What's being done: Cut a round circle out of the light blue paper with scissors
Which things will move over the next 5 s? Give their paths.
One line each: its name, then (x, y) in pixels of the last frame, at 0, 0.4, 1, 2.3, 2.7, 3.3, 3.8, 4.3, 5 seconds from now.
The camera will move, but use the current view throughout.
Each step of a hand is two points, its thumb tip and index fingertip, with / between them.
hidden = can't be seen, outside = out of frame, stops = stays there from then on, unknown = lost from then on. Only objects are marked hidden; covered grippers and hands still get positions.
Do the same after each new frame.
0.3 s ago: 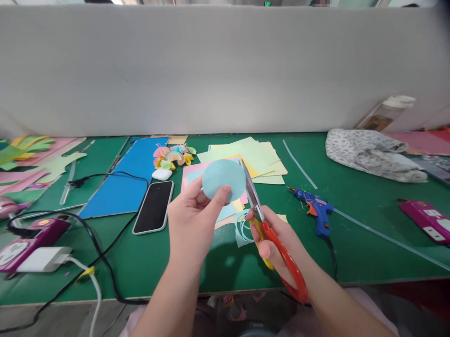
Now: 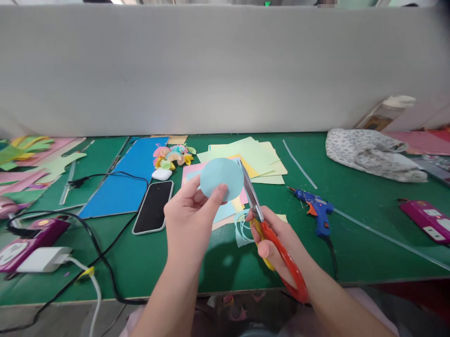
left hand: (228, 183)/(217, 172) (224, 182)/(215, 173) (217, 178)/(205, 166) (232, 187)/(205, 158) (229, 185)/(201, 156) (225, 184)/(196, 156) (221, 181)/(193, 155) (229, 185)/(204, 157) (227, 184)/(202, 157)
right hand: (260, 248)/(245, 225) (260, 250)/(246, 226) (257, 251)/(246, 228) (264, 256)/(244, 227) (263, 256)/(246, 228) (260, 257)/(247, 230) (258, 255)/(247, 231) (269, 257)/(244, 224) (263, 253)/(247, 228)

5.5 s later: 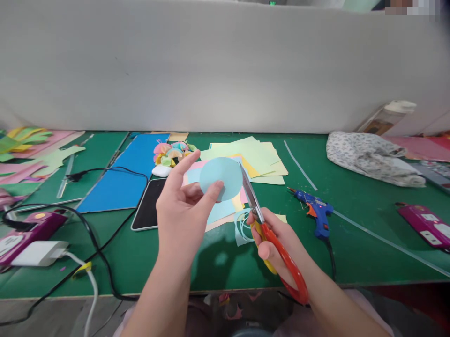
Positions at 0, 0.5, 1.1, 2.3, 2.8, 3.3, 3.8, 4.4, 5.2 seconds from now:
light blue paper circle: (221, 179) (217, 178) (222, 177) (226, 187) (228, 188) (227, 186) (224, 183) (221, 180) (217, 177)
left hand: (223, 180)/(200, 154) (216, 177)/(194, 152) (183, 165)/(170, 158) (237, 188)/(212, 164) (242, 187)/(216, 163) (239, 186)/(213, 162) (234, 185)/(209, 161) (231, 182)/(206, 161) (224, 180)/(200, 159)
right hand: (260, 252)/(247, 228) (258, 252)/(247, 230) (243, 241)/(248, 229) (263, 248)/(241, 219) (263, 245)/(242, 220) (262, 242)/(243, 221) (257, 242)/(244, 224) (254, 240)/(245, 227) (250, 240)/(246, 227)

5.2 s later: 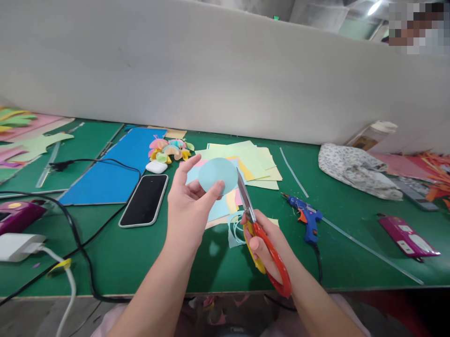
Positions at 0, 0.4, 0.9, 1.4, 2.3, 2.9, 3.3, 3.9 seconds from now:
light blue paper circle: (218, 177) (217, 176) (221, 179) (225, 180) (222, 177) (220, 176) (220, 182) (226, 186)
left hand: (226, 180)/(202, 157) (225, 180)/(200, 157) (228, 184)/(204, 157) (233, 186)/(211, 160) (227, 181)/(206, 157) (223, 179)/(202, 156) (230, 184)/(204, 155) (235, 190)/(213, 159)
right hand: (250, 240)/(242, 228) (247, 239)/(242, 229) (258, 247)/(241, 225) (259, 242)/(243, 225) (250, 239)/(243, 227) (246, 235)/(244, 228) (260, 252)/(238, 227) (265, 249)/(240, 223)

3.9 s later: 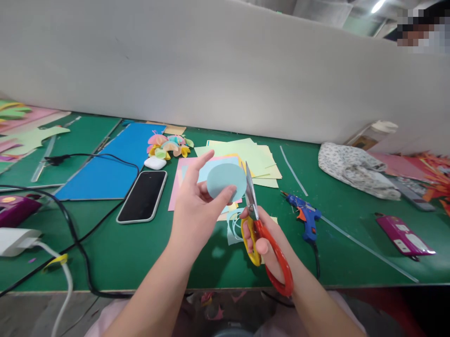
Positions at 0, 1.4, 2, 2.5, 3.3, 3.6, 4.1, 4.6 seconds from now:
light blue paper circle: (226, 183) (225, 181) (222, 178) (220, 177) (216, 175) (220, 176) (225, 179) (224, 179)
left hand: (236, 187)/(213, 155) (234, 185)/(212, 154) (230, 183)/(208, 152) (228, 180)/(204, 151) (222, 176)/(197, 150) (225, 179)/(202, 150) (229, 184)/(208, 151) (225, 182)/(207, 151)
right hand: (266, 246)/(239, 220) (259, 242)/(241, 223) (256, 240)/(242, 225) (252, 239)/(242, 226) (249, 242)/(241, 228) (260, 248)/(238, 224) (264, 246)/(240, 221) (261, 243)/(241, 222)

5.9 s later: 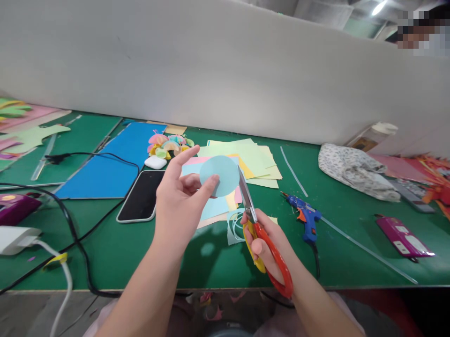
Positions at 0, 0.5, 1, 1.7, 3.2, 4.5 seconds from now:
light blue paper circle: (219, 176) (218, 177) (224, 181) stops
left hand: (220, 177)/(200, 149) (225, 178)/(201, 150) (231, 183)/(210, 152) (232, 185)/(212, 155) (232, 186)/(214, 157) (229, 182)/(209, 152)
right hand: (255, 245)/(242, 227) (253, 247)/(240, 227) (255, 232)/(238, 223) (263, 247)/(237, 224) (263, 250)/(240, 225) (249, 218)/(239, 224)

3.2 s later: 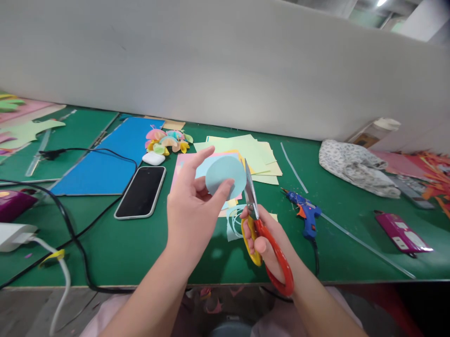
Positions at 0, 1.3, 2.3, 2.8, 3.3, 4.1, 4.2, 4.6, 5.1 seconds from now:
light blue paper circle: (226, 178) (222, 176) (224, 177) (222, 177) (218, 174) (214, 173) (214, 173) (219, 175) (221, 176)
left hand: (232, 181)/(213, 151) (229, 178)/(208, 146) (229, 180)/(209, 148) (228, 177)/(206, 146) (224, 175)/(200, 144) (217, 172)/(192, 141) (218, 172)/(192, 141) (224, 176)/(202, 144) (225, 177)/(203, 144)
right hand: (264, 247)/(240, 221) (250, 214)/(239, 220) (263, 246)/(240, 221) (260, 248)/(240, 223) (256, 247)/(240, 224) (253, 251)/(241, 227) (251, 252)/(241, 227) (256, 251)/(238, 222) (261, 249)/(240, 222)

